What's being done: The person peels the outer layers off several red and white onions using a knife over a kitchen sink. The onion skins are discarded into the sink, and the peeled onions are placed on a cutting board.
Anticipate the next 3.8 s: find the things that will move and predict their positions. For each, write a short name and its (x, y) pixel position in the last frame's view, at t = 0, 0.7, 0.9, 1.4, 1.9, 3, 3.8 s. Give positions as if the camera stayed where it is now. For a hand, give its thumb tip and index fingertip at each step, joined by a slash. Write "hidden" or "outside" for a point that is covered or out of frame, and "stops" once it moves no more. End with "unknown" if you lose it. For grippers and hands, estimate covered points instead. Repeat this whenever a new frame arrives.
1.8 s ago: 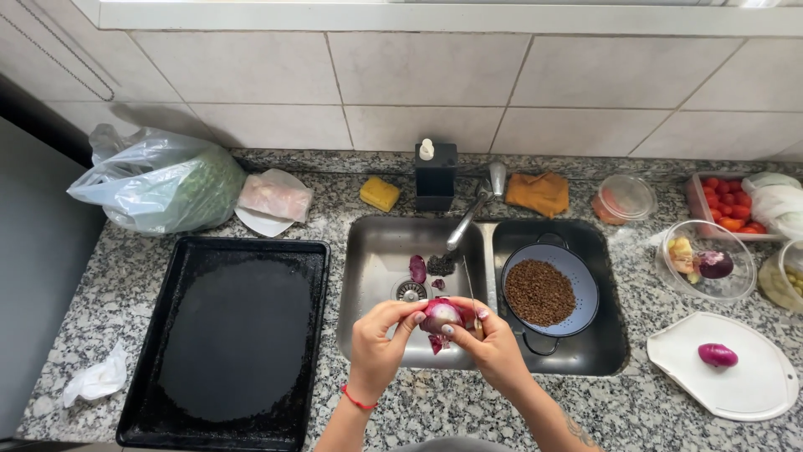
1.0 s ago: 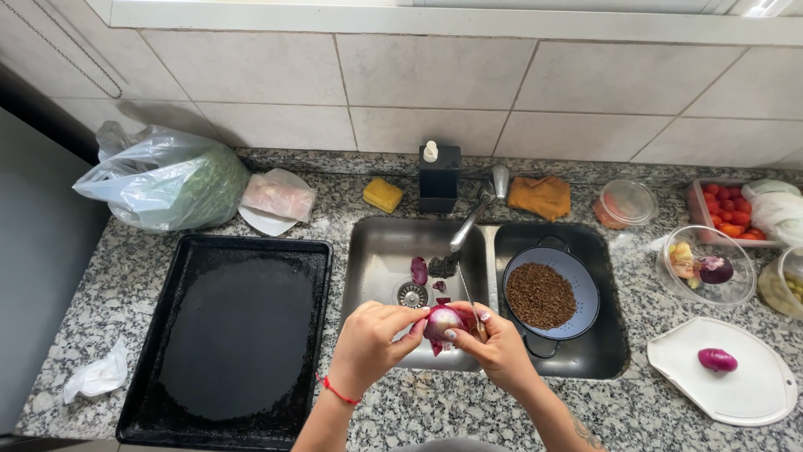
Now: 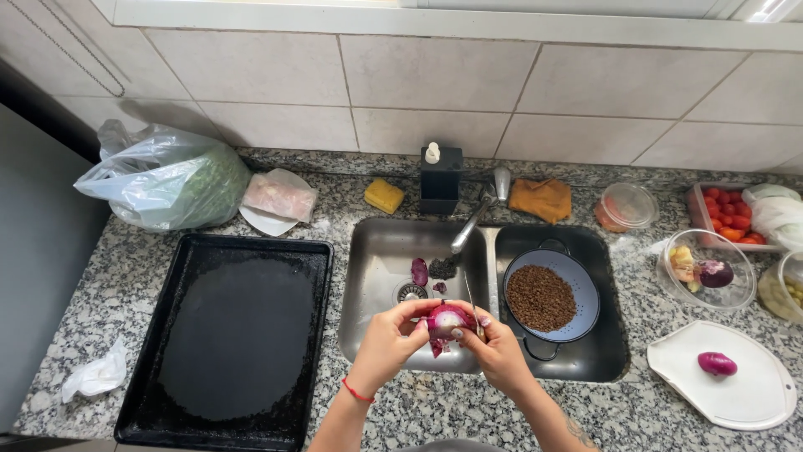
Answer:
round red onion: (447, 323) (449, 317) (448, 316) (434, 310) (437, 317) (435, 325) (435, 331)
small knife with cream handle: (476, 315) (472, 300) (472, 301) hidden hidden (444, 310) (435, 306)
left hand: (425, 327)/(442, 305) (426, 324)/(443, 303) (427, 328)/(450, 299) (423, 314)/(436, 295) (444, 322)/(439, 300) (440, 333)/(438, 312) (418, 333)/(432, 316)
right hand: (455, 330)/(447, 308) (460, 315)/(453, 325) (461, 316)/(456, 326) (448, 311)/(442, 300) (438, 319)/(432, 304) (429, 337)/(430, 321) (430, 348)/(430, 308)

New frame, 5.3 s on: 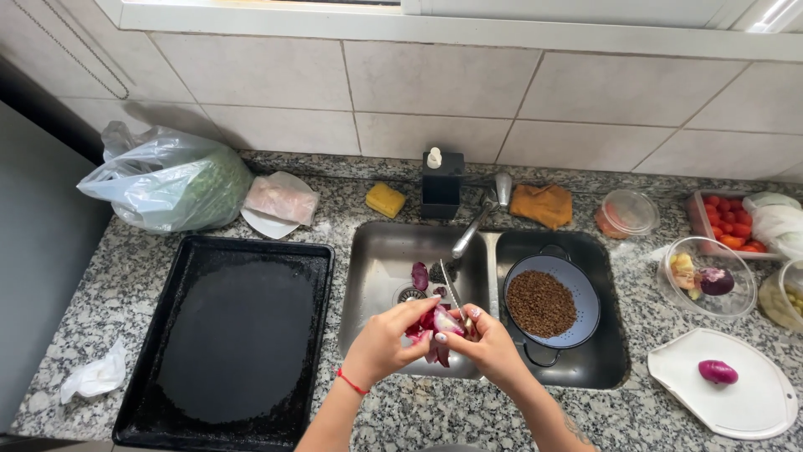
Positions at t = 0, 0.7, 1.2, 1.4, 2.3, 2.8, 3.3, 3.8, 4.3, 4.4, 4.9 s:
round red onion: (443, 323) (443, 316) (408, 314) (398, 319) (428, 327) (411, 329) (442, 292) (456, 275) (467, 273) (464, 273) (442, 271)
oval peeled red onion: (718, 372) (718, 372) (718, 372) (718, 372) (718, 372) (718, 372) (718, 372) (718, 372) (730, 369) (728, 373) (456, 270)
small knife with cream handle: (458, 304) (464, 303) (452, 303) (467, 285) (465, 274) (503, 213) (487, 193) (620, 308) (745, 363) (751, 368) (461, 294)
left hand: (428, 337)/(439, 298) (419, 328)/(408, 281) (400, 308)/(408, 293) (386, 310)/(399, 293) (427, 337)/(426, 307) (407, 330)/(413, 311) (436, 286)/(448, 277) (467, 260)/(460, 259) (477, 251)/(471, 246) (469, 250)/(471, 251) (450, 274)/(445, 259)
right hand: (439, 338)/(445, 320) (442, 330)/(440, 310) (479, 297)/(446, 301) (447, 315)/(457, 290) (443, 292)/(459, 297) (504, 228)/(508, 206) (505, 200)/(499, 170) (613, 317)/(613, 315) (710, 354)/(739, 372) (712, 359)/(744, 376) (462, 258)/(447, 280)

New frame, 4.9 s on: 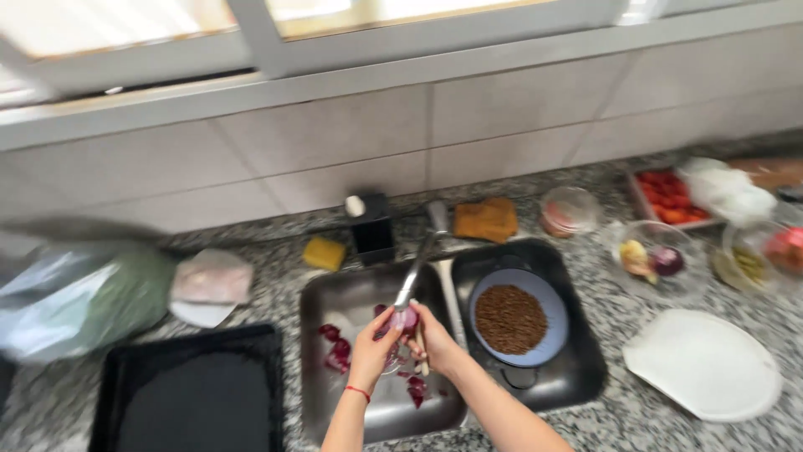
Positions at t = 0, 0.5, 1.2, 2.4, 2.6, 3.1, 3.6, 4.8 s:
round red onion: (393, 323) (401, 322) hidden (396, 389) (402, 395) (395, 389) (399, 332) hidden
oval peeled red onion: (408, 318) (415, 335) hidden (396, 364) (402, 370) (394, 366) (389, 308) (372, 355)
small knife with cream handle: (419, 342) hidden hidden (395, 296) (398, 287) (389, 290) (449, 308) (474, 332)
left hand: (400, 326)/(394, 308) (413, 311)/(411, 314) (372, 298)/(369, 299) (390, 341)/(399, 348) (398, 349)/(405, 351) (386, 348)/(397, 351) (375, 300)/(391, 292) (374, 364)/(375, 346)
right hand: (412, 301)/(401, 330) (420, 297)/(417, 340) (391, 315)/(405, 306) (415, 323)/(392, 306) (403, 315)/(418, 320) (403, 311)/(391, 307) (458, 320)/(459, 310) (480, 341)/(481, 330)

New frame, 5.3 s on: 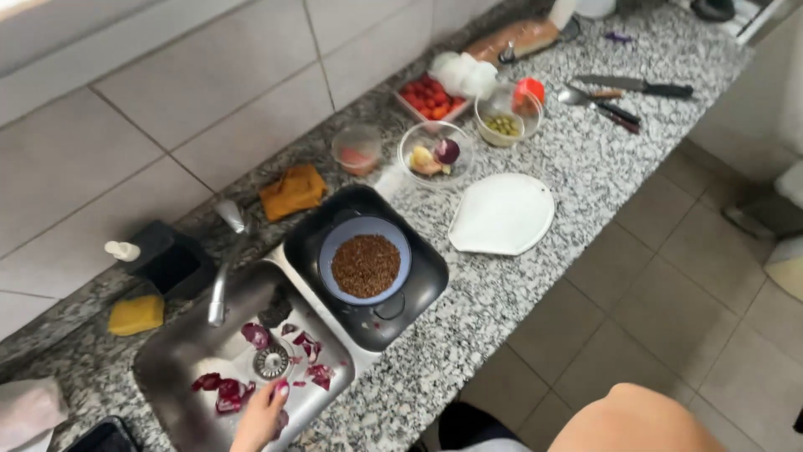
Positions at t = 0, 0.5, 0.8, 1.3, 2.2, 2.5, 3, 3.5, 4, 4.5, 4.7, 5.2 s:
round red onion: (281, 418) (381, 328) (485, 254) (501, 227) (494, 216) (494, 216) (494, 216) (494, 216) (491, 218) (488, 220) stops
oval peeled red onion: (281, 388) (378, 298) (480, 226) (527, 192) (499, 194) (499, 194) (499, 194) (499, 194) (501, 199) (503, 205) stops
small knife with cream handle: (392, 271) (487, 233) (555, 157) (542, 151) (564, 158) (566, 160) (571, 163) (573, 160) (564, 162) (574, 150) stops
dark unpeeled red onion half: (447, 151) (447, 151) (447, 151) (447, 151) (447, 151) (456, 151) (443, 168) (449, 171) (455, 175) stops
left hand: (287, 387)/(290, 380) (379, 299)/(373, 302) (467, 223)/(475, 229) (496, 209)/(490, 206) (465, 214)/(452, 195) (465, 162)/(452, 140) (461, 172)/(444, 149) (488, 165)/(484, 162) (500, 204)/(498, 190) (508, 194)/(503, 195) (482, 213)/(482, 223) (473, 223)/(463, 205)

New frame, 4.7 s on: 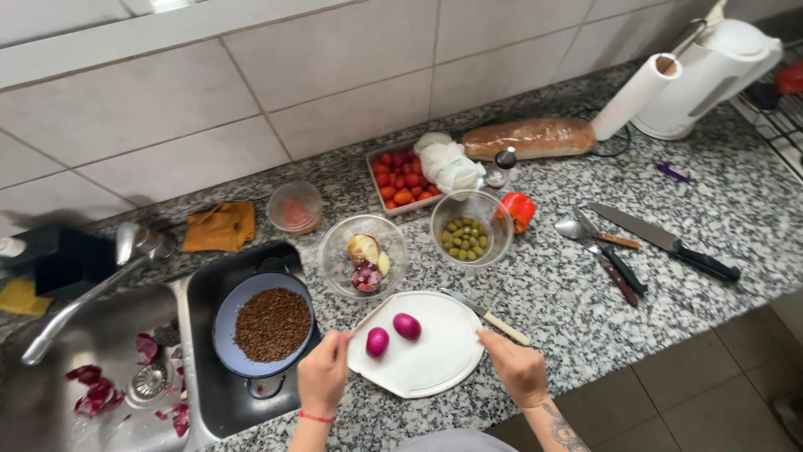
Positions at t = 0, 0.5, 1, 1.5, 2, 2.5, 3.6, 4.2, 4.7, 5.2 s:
small knife with cream handle: (484, 314) (484, 314) (480, 310) (481, 310) (488, 316) (441, 314) outside outside outside outside
white onion half with golden skin: (363, 249) (363, 249) (363, 243) (374, 244) (364, 237) (356, 304) outside outside outside outside
left hand: (348, 340)/(349, 348) (333, 347)/(330, 323) (367, 246)/(349, 244) (378, 247)/(363, 230) (364, 245)/(355, 229) (350, 324)/(350, 280) outside outside outside outside
right hand: (484, 345)/(479, 335) (481, 341)/(478, 323) (499, 333)/(501, 326) (498, 332)/(501, 326) (504, 330)/(504, 325) (451, 325)/(437, 313) outside outside outside outside

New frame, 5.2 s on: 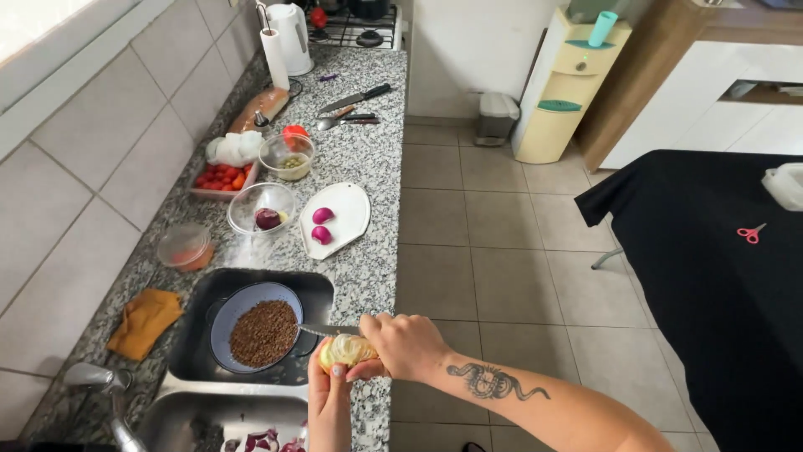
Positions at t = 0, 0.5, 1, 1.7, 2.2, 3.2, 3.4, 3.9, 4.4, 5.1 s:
small knife with cream handle: (334, 330) (287, 382) outside outside outside outside outside outside outside outside
white onion half with golden skin: (348, 353) (306, 399) outside outside outside outside outside outside outside outside
left hand: (335, 366)/(330, 340) (296, 415)/(288, 393) outside outside outside outside outside outside outside outside
right hand: (348, 380)/(376, 336) (312, 433)/(328, 369) outside/(243, 421) outside outside outside outside outside outside outside

